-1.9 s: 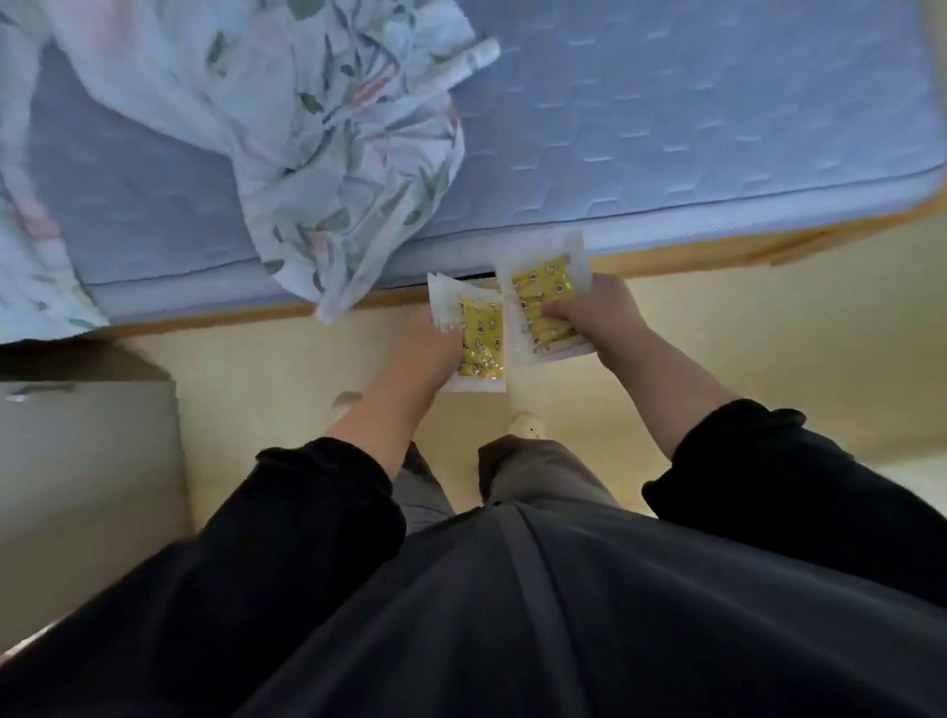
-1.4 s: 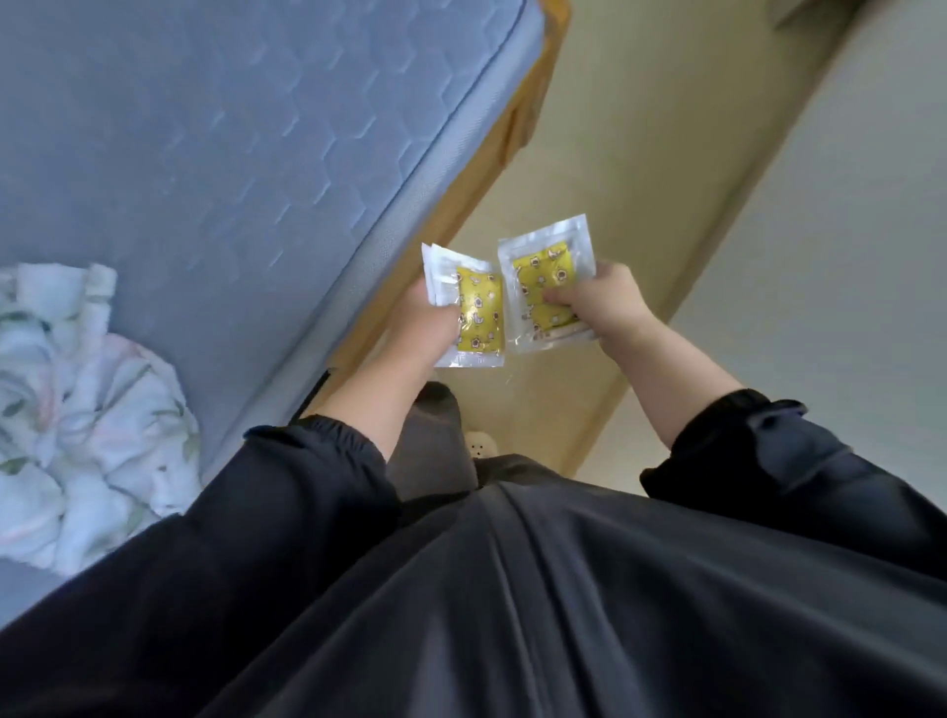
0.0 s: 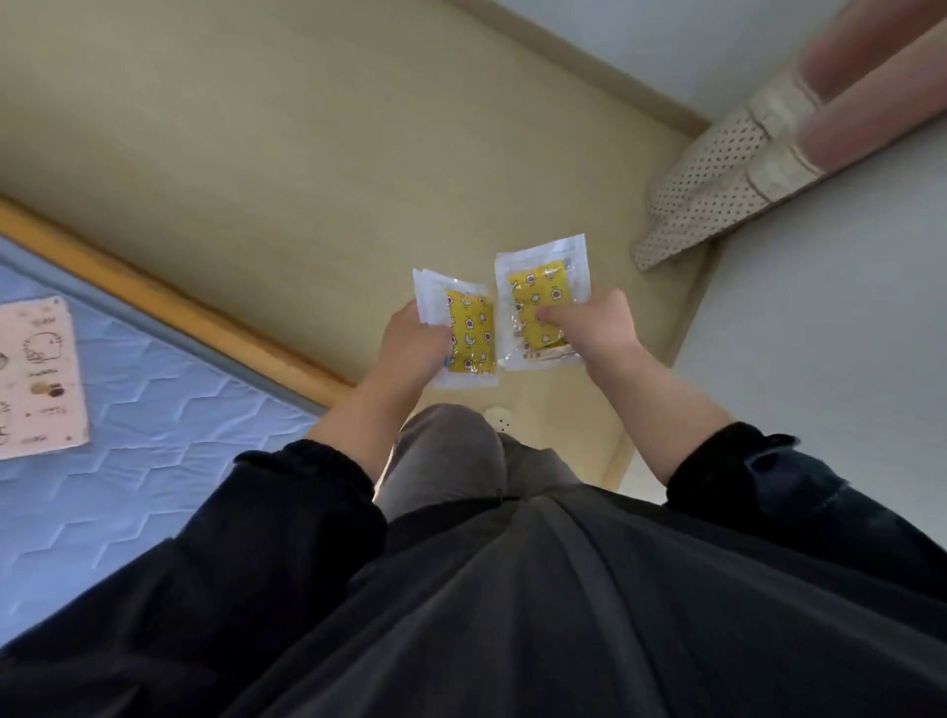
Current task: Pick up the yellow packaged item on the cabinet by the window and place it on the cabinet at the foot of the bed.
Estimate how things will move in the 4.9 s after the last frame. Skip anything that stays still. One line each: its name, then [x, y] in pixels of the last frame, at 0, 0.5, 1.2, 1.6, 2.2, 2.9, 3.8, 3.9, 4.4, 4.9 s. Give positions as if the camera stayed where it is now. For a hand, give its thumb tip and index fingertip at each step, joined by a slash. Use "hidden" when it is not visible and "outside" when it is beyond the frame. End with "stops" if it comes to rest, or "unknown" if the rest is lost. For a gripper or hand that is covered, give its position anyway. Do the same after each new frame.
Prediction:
bunch of yellow packets: [466, 330] [318, 128] outside outside outside outside outside outside outside outside
bunch of yellow packets: [542, 302] [381, 91] outside outside outside outside outside outside outside outside
left hand: [441, 336]/[458, 331] [294, 136]/[310, 124] outside outside outside outside outside outside outside outside
right hand: [537, 315]/[541, 306] [383, 109]/[379, 93] outside outside outside outside outside outside outside outside

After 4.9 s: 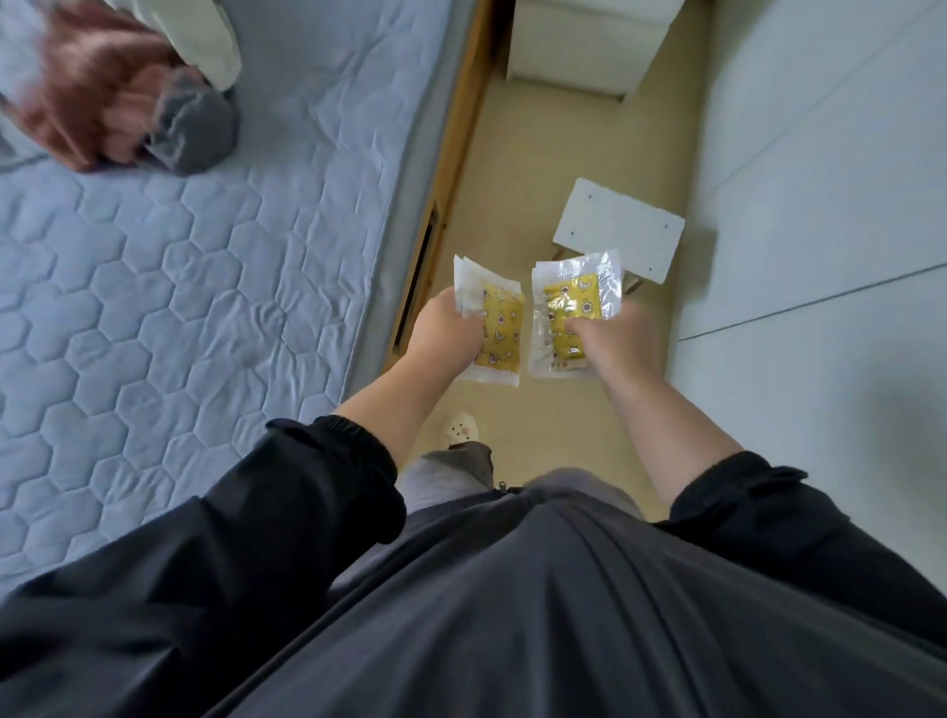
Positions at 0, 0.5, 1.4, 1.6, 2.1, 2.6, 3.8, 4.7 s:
bunch of yellow packets: [496, 326] [577, 60] outside outside outside outside outside outside
bunch of yellow packets: [574, 312] [653, 42] outside outside outside outside outside outside
left hand: [470, 320]/[484, 320] [557, 36]/[567, 39] outside outside outside outside outside outside
right hand: [570, 319]/[579, 317] [649, 51]/[662, 37] outside outside outside outside outside outside

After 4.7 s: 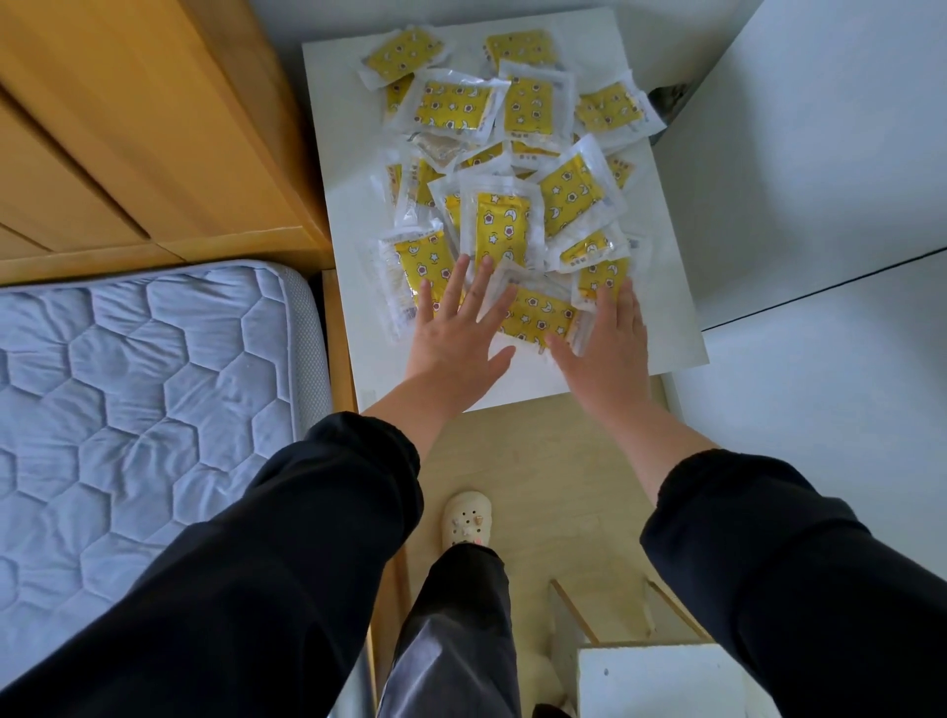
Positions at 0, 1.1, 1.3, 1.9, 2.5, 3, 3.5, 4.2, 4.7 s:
left hand: [514, 340]/[512, 274] outside unknown
right hand: [549, 327]/[608, 278] outside outside unknown

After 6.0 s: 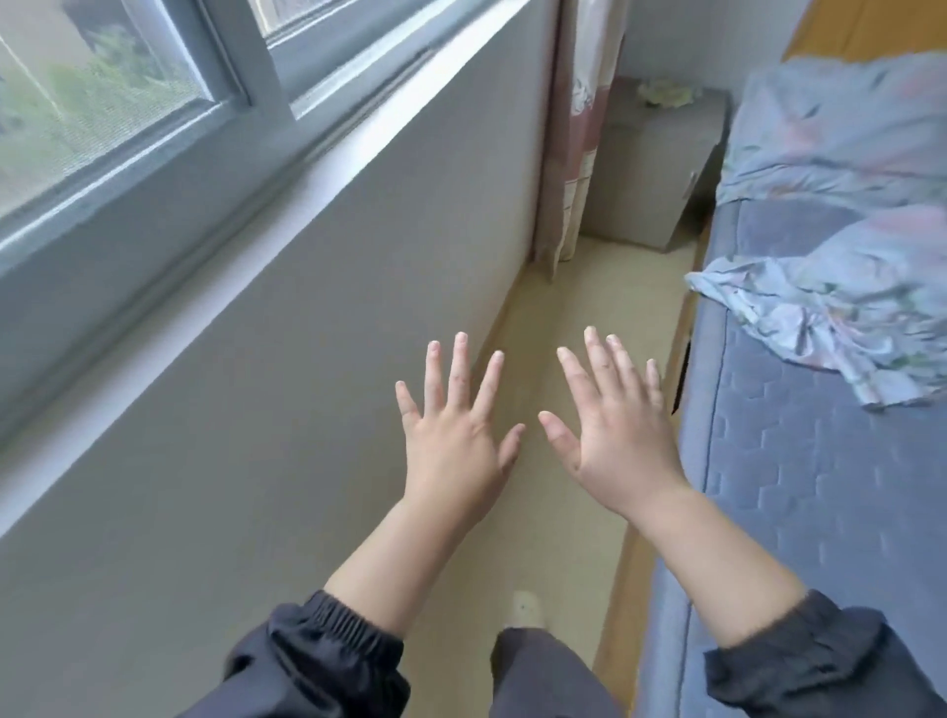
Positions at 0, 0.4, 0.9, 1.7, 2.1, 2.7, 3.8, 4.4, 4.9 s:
left hand: [521, 422]/[494, 353] [602, 238]/[592, 192] [641, 96]/[638, 60] [718, 13]/outside [691, 20]/[683, 2] [648, 88]/[634, 97] [654, 96]/[650, 98] [640, 98]/[640, 93] [636, 103]/[634, 100]
right hand: [543, 407]/[568, 357] [618, 224]/[639, 208] [659, 77]/[681, 67] outside [711, 7]/[719, 14] [680, 61]/[688, 64] [668, 101]/[671, 97] [672, 100]/[672, 99] [660, 92]/[673, 84]

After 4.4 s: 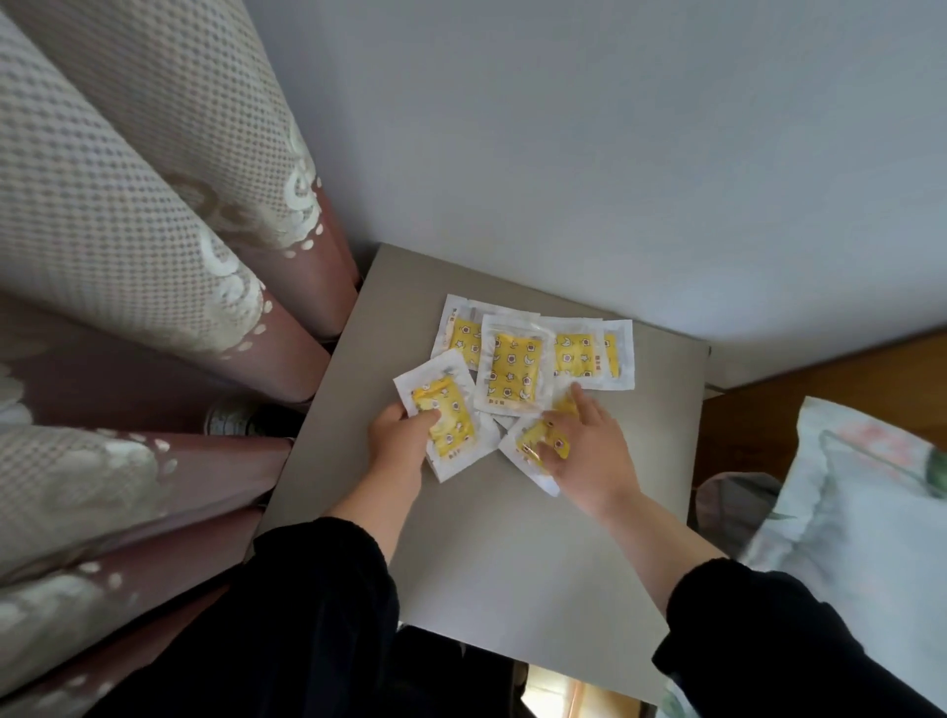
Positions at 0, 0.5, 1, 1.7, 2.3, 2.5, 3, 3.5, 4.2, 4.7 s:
bunch of yellow packets: [445, 413] [439, 419] [450, 435] [459, 448] [460, 443] [471, 441] [486, 449] [504, 534] outside outside
bunch of yellow packets: [513, 366] [510, 361] [563, 425] [569, 437] [575, 447] [580, 457] [623, 465] [617, 545] outside outside
left hand: [436, 417]/[434, 404] [427, 421]/[424, 406] [436, 424]/[430, 414] [450, 431]/[442, 419] [449, 427]/[442, 413] [456, 427]/[448, 411] [471, 440]/[468, 427] [491, 516]/[490, 499] outside outside
right hand: [537, 444]/[544, 409] [509, 363]/[553, 326] [567, 424]/[576, 427] unknown

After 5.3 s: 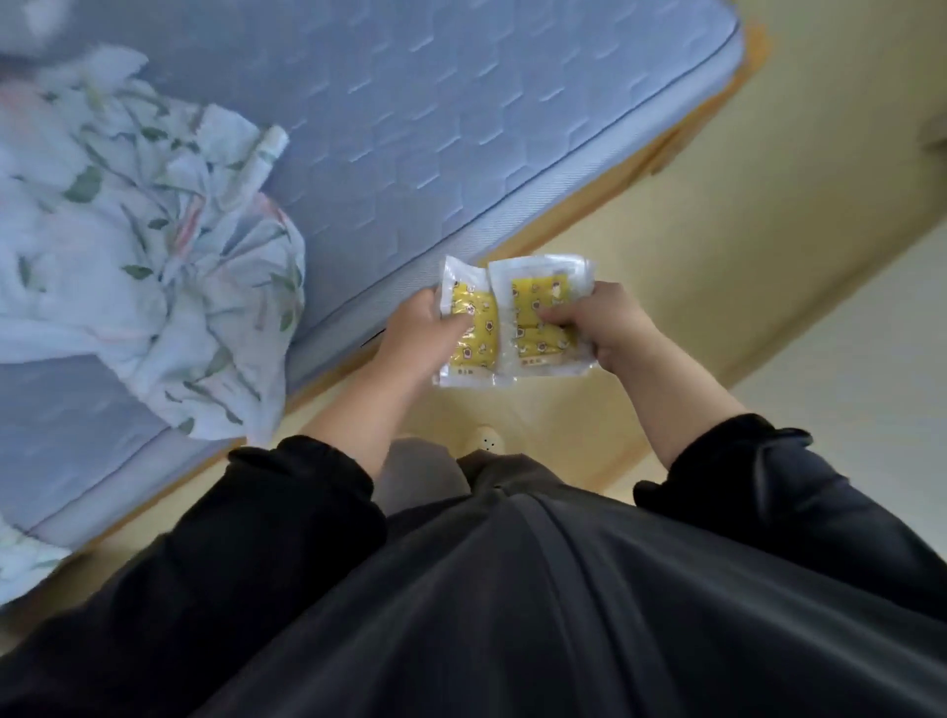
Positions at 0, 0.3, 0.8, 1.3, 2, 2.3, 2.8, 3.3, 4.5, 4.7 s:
bunch of yellow packets: [471, 324] [644, 217] [880, 12] outside outside outside outside outside outside outside
bunch of yellow packets: [543, 314] [713, 242] outside outside outside outside outside outside outside outside
left hand: [469, 313]/[470, 309] [643, 208]/[641, 207] outside/[856, 4] outside outside outside outside outside outside outside
right hand: [531, 318]/[544, 306] [707, 243]/[717, 234] outside outside outside outside outside outside outside outside

